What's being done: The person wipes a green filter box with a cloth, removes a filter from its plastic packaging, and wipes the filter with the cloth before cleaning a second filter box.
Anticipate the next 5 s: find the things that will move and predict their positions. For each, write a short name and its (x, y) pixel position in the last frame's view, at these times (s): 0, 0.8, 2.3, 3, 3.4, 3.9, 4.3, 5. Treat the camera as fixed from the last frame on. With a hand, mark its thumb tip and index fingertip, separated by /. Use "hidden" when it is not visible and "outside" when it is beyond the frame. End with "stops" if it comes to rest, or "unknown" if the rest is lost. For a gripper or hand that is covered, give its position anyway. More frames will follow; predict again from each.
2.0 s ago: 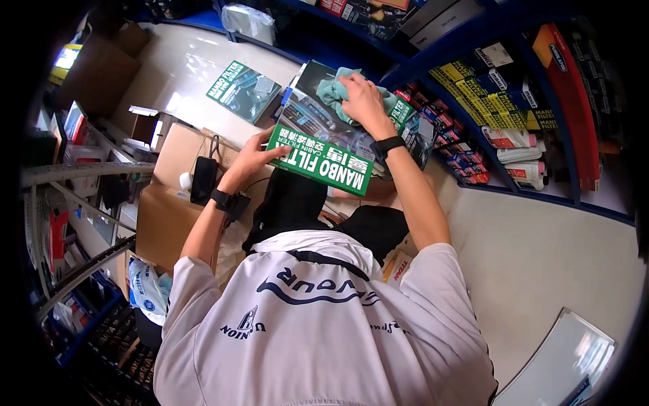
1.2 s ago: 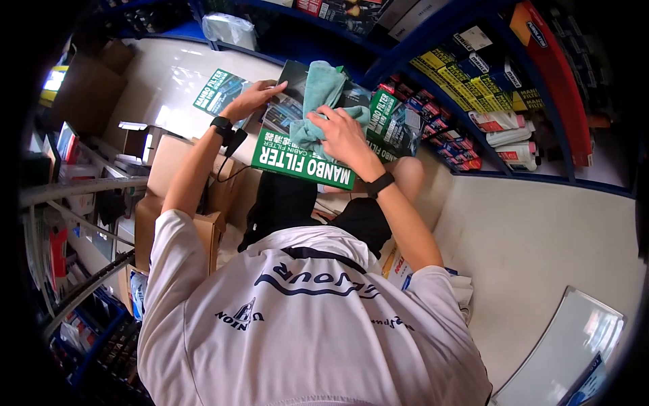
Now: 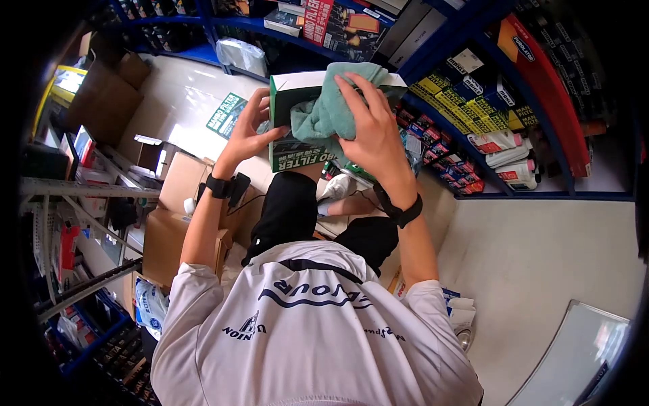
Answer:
green Manbo cabin filter box: (319, 120) (324, 129) (331, 131) (341, 137) (336, 131) (335, 131) (337, 132) (341, 126)
teal cleaning cloth: (335, 104) (361, 105) (388, 106) (340, 130) (334, 126) (334, 128) (328, 132) (314, 124)
left hand: (286, 129)/(281, 92) (291, 140)/(287, 110) (294, 141)/(290, 119) (294, 143)/(291, 103) (291, 139)/(284, 102) (293, 140)/(284, 101) (297, 141)/(289, 106) (294, 137)/(287, 99)
right hand: (343, 132)/(340, 78) (381, 122)/(359, 90) (405, 124)/(384, 92) (366, 148)/(338, 115) (359, 143)/(330, 107) (348, 143)/(331, 127) (335, 133)/(327, 104) (317, 129)/(298, 106)

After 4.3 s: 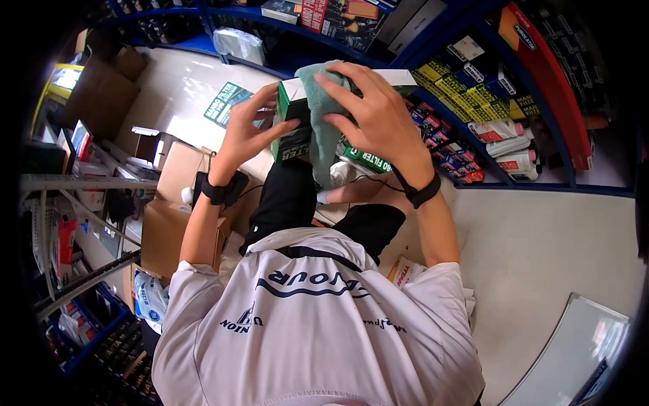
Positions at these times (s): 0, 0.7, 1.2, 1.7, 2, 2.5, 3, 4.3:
green Manbo cabin filter box: (335, 115) (339, 109) (316, 108) (320, 111) (326, 112) (348, 112) (332, 97) (314, 92)
teal cleaning cloth: (324, 112) (310, 106) (375, 99) (355, 96) (364, 107) (403, 114) (392, 132) (382, 144)
left hand: (293, 124)/(286, 89) (291, 119)/(283, 82) (274, 119)/(264, 87) (281, 124)/(272, 89) (284, 121)/(277, 91) (299, 123)/(287, 85) (284, 120)/(266, 87) (263, 135)/(257, 112)
right hand: (332, 114)/(323, 84) (314, 110)/(294, 86) (395, 74)/(378, 56) (365, 89)/(343, 74) (389, 94)/(375, 78) (435, 95)/(437, 83) (423, 108)/(425, 101) (355, 109)/(361, 97)

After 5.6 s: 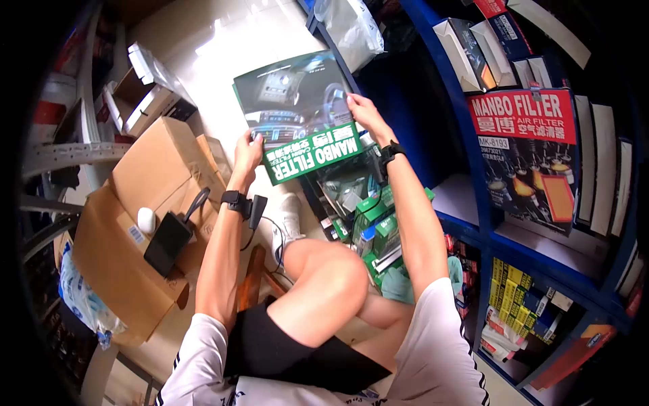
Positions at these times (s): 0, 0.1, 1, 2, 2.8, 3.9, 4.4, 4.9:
green Manbo cabin filter box: (298, 116) (294, 113) (279, 144) stops
pleated filter in clear plastic wrap: (349, 28) (349, 28) (349, 28) (352, 35) (322, 80) (350, 157) (365, 279) (376, 286)
left hand: (264, 132)/(264, 129) (261, 132)/(261, 129) (256, 123)/(235, 113) (329, 82)/(333, 69) (307, 82)/(307, 80) (211, 125)/(288, 138) (312, 303)/(310, 279) (320, 325)/(322, 289)
right hand: (348, 95)/(345, 93) (342, 95)/(338, 95) (325, 98)/(340, 82) (372, 53)/(383, 47) (347, 140)/(348, 121) (447, 186)/(430, 183) (440, 258)/(440, 272) (449, 271)/(457, 264)

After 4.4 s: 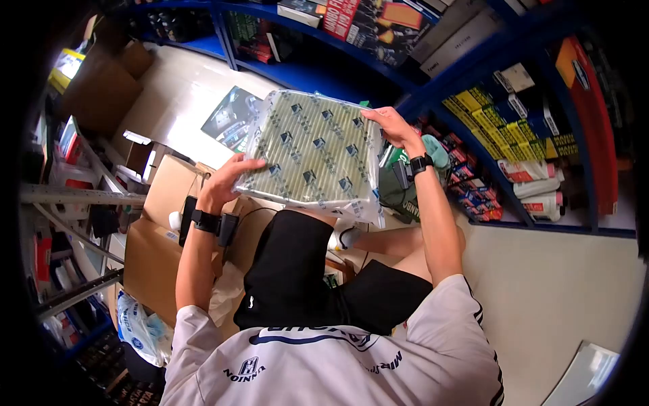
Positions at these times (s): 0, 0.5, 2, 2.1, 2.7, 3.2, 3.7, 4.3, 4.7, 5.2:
teal cleaning cloth: (414, 164) (409, 182) (382, 123) (337, 146) (319, 138) (330, 120) (330, 161) (359, 146) (349, 178) (349, 125)
pleated filter in clear plastic wrap: (313, 152) (327, 155) (323, 156) (321, 157) (312, 154) (318, 163) stops
left hand: (261, 159)/(266, 160) (273, 172)/(272, 158) (278, 177)/(278, 168) (280, 177)/(276, 168) (281, 182)/(277, 156) (291, 193)/(286, 164) (283, 192)/(282, 168) (278, 192)/(275, 173) stops
right hand: (363, 112)/(376, 124) (414, 139)/(421, 133) (397, 145)/(406, 107) (348, 185)/(346, 143) (333, 167)/(298, 159) (336, 110)/(320, 89) (329, 186)/(301, 168) (364, 152)/(351, 129) (348, 205)/(323, 189) (353, 116)/(343, 100)

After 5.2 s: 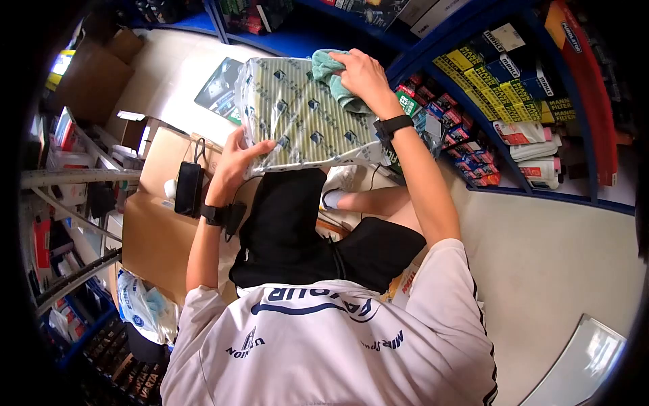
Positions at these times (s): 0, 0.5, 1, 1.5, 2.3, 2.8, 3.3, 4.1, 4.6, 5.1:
teal cleaning cloth: (339, 79) (338, 115) (350, 122) (374, 106) (410, 102) (347, 133) (341, 146) (341, 106) (310, 110) (328, 93)
pleated filter in clear plastic wrap: (308, 114) (306, 115) (303, 107) (279, 48) (319, 140) (301, 147) (309, 142) (306, 143) (304, 149) (308, 151)
left hand: (272, 143)/(269, 127) (251, 119)/(258, 114) (266, 109)/(260, 94) (240, 86)/(215, 57) (288, 171)/(320, 166) (291, 206)/(303, 167) (262, 135)/(252, 123) (268, 144)/(264, 125) (272, 147)/(270, 127) (272, 149)/(269, 129)
right hand: (342, 69)/(331, 55) (343, 144)/(312, 133) (359, 138)/(333, 121) (400, 107)/(386, 77) (428, 104)/(424, 74) (351, 140)/(326, 122) (338, 166)/(305, 153) (343, 98)/(330, 79) (303, 105)/(280, 92) (329, 85)/(317, 68)

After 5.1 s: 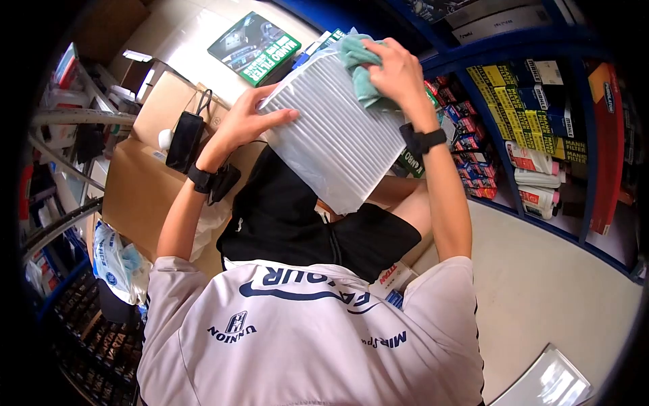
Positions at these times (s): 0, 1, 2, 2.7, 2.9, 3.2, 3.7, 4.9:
teal cleaning cloth: (365, 71) (406, 109) (433, 124) stops
pleated filter in clear plastic wrap: (335, 127) (347, 117) (357, 117) (340, 111) (333, 91) (300, 37) (274, 34) (254, 44)
left hand: (299, 116)/(295, 93) (310, 116)/(302, 87) (310, 114)/(300, 89) (287, 101)/(288, 92) (271, 80)/(277, 75) (239, 33)/(234, 32) (230, 34)/(219, 38) (224, 51)/(201, 57)
right hand: (371, 63)/(362, 42) (419, 108)/(415, 86) (416, 121)/(425, 105) (415, 94)/(408, 96) (413, 70)/(403, 74) (386, 17)/(378, 23) (326, 17)/(324, 20) (293, 34)/(297, 26)

